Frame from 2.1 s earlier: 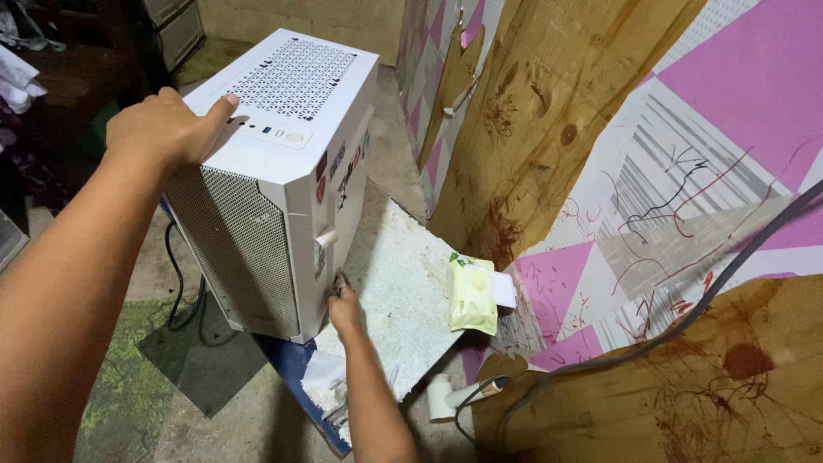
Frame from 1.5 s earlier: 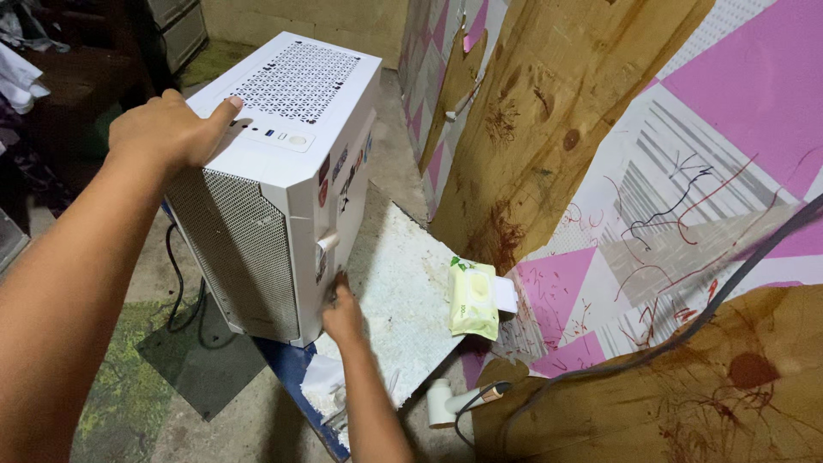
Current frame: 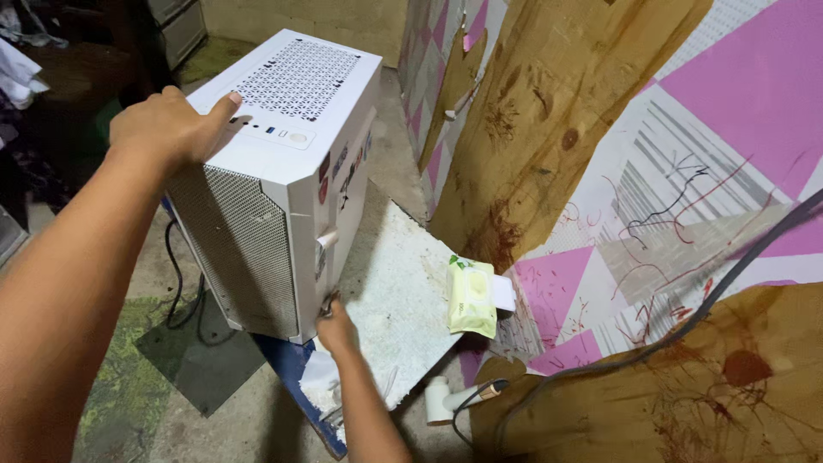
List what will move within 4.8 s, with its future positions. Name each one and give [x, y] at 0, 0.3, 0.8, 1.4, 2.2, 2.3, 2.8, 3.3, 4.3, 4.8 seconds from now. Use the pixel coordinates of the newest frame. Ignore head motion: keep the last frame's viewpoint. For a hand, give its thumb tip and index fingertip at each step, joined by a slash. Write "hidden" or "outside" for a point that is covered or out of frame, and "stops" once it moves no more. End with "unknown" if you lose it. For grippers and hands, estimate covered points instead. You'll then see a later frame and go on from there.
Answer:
white wet wipe: [328, 305] [332, 278] [327, 308] [327, 301] [339, 221] [337, 219] [323, 238] [324, 231] [323, 178] [315, 251]
right hand: [321, 316]/[332, 295] [329, 289]/[339, 261] [327, 312]/[328, 300] [324, 309]/[327, 294] [318, 253]/[327, 220] [318, 255]/[328, 224] [289, 279]/[311, 242] [301, 269]/[319, 234] [262, 233]/[298, 190] [264, 297]/[290, 258]

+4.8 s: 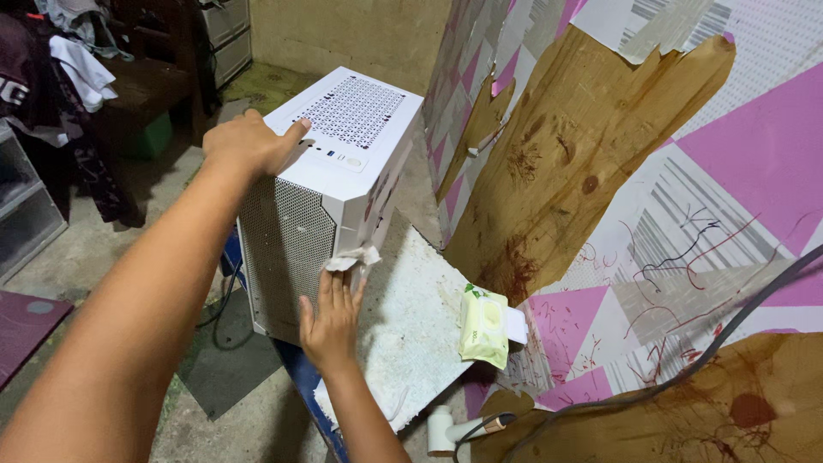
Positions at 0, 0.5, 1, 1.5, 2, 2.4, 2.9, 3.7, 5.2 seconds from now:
white wet wipe: [352, 260] [360, 241] [368, 250] [363, 260] [363, 242] [353, 266] [348, 325] [351, 322] [395, 207]
left hand: [306, 125]/[250, 127] [306, 126]/[249, 129] [305, 126]/[249, 125] [307, 129]/[252, 130] [307, 127]/[253, 129] [306, 128]/[253, 132] [306, 126]/[252, 131] [312, 128]/[256, 131] [249, 177]/[290, 187]
right hand: [303, 299]/[330, 265] [314, 279]/[345, 249] [334, 281]/[351, 250] [326, 301]/[347, 259] [326, 286]/[354, 248] [295, 302]/[330, 268] [301, 348]/[344, 322] [359, 314]/[354, 318] [316, 215]/[394, 214]

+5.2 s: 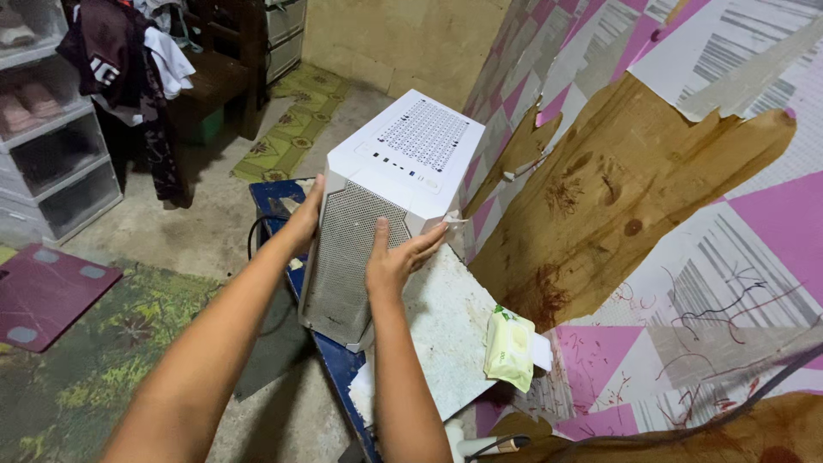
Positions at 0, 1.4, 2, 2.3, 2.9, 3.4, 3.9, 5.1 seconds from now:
white computer case: [386, 216] [465, 232] [470, 229] [475, 226] [470, 225] [459, 226] [462, 222] [463, 230]
white wet wipe: [451, 221] hidden [569, 269] [536, 283] [534, 289] [540, 287] hidden [466, 312]
left hand: [319, 176]/[348, 188] [495, 291]/[477, 256] [438, 263]/[445, 241] [405, 193]/[384, 168] [393, 188]/[392, 181] [378, 198]/[378, 191] [365, 218]/[360, 212] [359, 329]/[334, 295]
right hand: [380, 219]/[448, 227] [583, 241]/[587, 233] [563, 269]/[571, 269] [476, 275]/[529, 283] [470, 277]/[524, 290] [483, 279]/[531, 287] [511, 273]/[545, 273] [467, 310]/[470, 308]

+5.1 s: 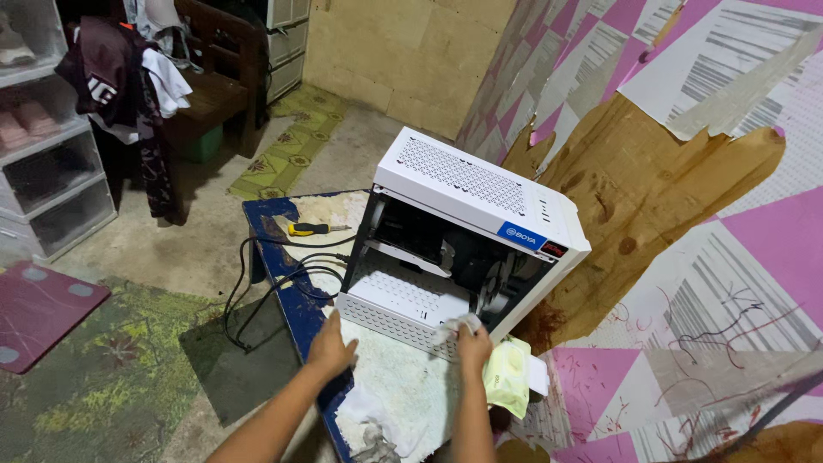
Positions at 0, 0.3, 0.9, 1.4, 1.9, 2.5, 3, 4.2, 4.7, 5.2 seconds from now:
white wet wipe: [463, 325] [422, 300] [422, 270] [425, 316] [377, 355] [317, 338] [320, 319] [313, 319] stops
left hand: [356, 342]/[332, 309] [362, 368]/[344, 333] [357, 390]/[343, 347] [353, 385]/[343, 356] [326, 379]/[326, 366] [261, 370]/[251, 360] [230, 374]/[208, 382] [228, 388]/[203, 407] stops
right hand: [463, 323]/[466, 321] [445, 290]/[436, 289] [461, 272]/[438, 260] [438, 312]/[436, 310] [371, 356]/[372, 350] [302, 354]/[319, 332] [287, 349]/[317, 309] [276, 349]/[311, 306] stops

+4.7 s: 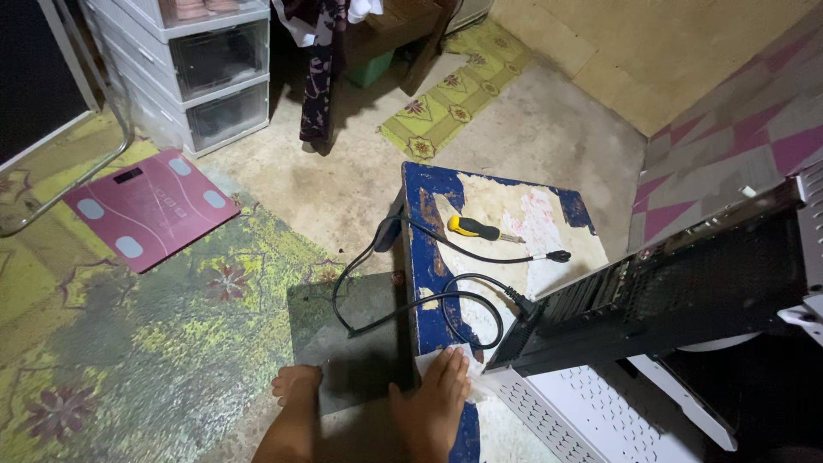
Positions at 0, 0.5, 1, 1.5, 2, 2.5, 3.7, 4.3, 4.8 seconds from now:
white wet wipe: [449, 361] [449, 363] [448, 362] [449, 365] [432, 363] hidden hidden outside outside
tinted glass side panel: [347, 343] [347, 343] [347, 343] [347, 343] [347, 343] [353, 343] [337, 362] [290, 411] [233, 424]
left hand: [313, 370]/[281, 377] [314, 374]/[287, 376] [324, 385]/[284, 383] [320, 382]/[282, 391] [306, 376]/[287, 370] [302, 306]/[297, 281] [282, 291]/[281, 292] [226, 302]/[224, 302] [179, 317]/[170, 311]
right hand: [393, 385]/[452, 345] [393, 385]/[451, 347] [392, 386]/[451, 346] [393, 387]/[451, 349] [399, 384]/[420, 367] [338, 380]/[331, 381] [316, 398]/[302, 399] [318, 429]/[296, 429] [310, 439]/[304, 462]

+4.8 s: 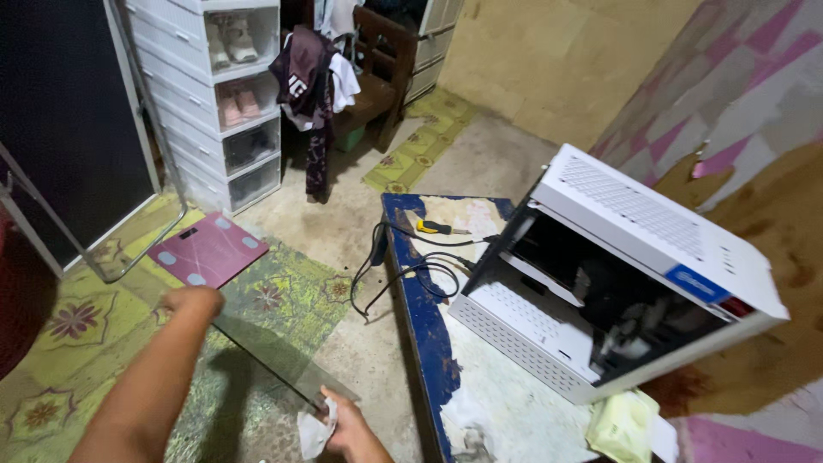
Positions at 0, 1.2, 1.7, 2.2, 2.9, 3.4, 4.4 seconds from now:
white wet wipe: [315, 430] outside outside [499, 461] [539, 432] [559, 444] [508, 403]
tinted glass side panel: [264, 358] [421, 395] [555, 434] [613, 457] [573, 418] [525, 440] [481, 435]
clump of dirty used wipes: [471, 433] [471, 433] [471, 433] [471, 433] outside [552, 457] outside
left hand: [207, 307]/[199, 306] [310, 258]/[295, 286] [501, 304]/[475, 299] [565, 329]/[535, 319] [498, 304]/[473, 304] [480, 315]/[457, 320] [468, 315]/[453, 311]
right hand: [319, 379]/[317, 397] [420, 428]/[419, 435] [495, 440]/[490, 429] outside/[512, 449] [527, 438]/[541, 438] [552, 449]/[572, 442] [537, 405]/[541, 396]

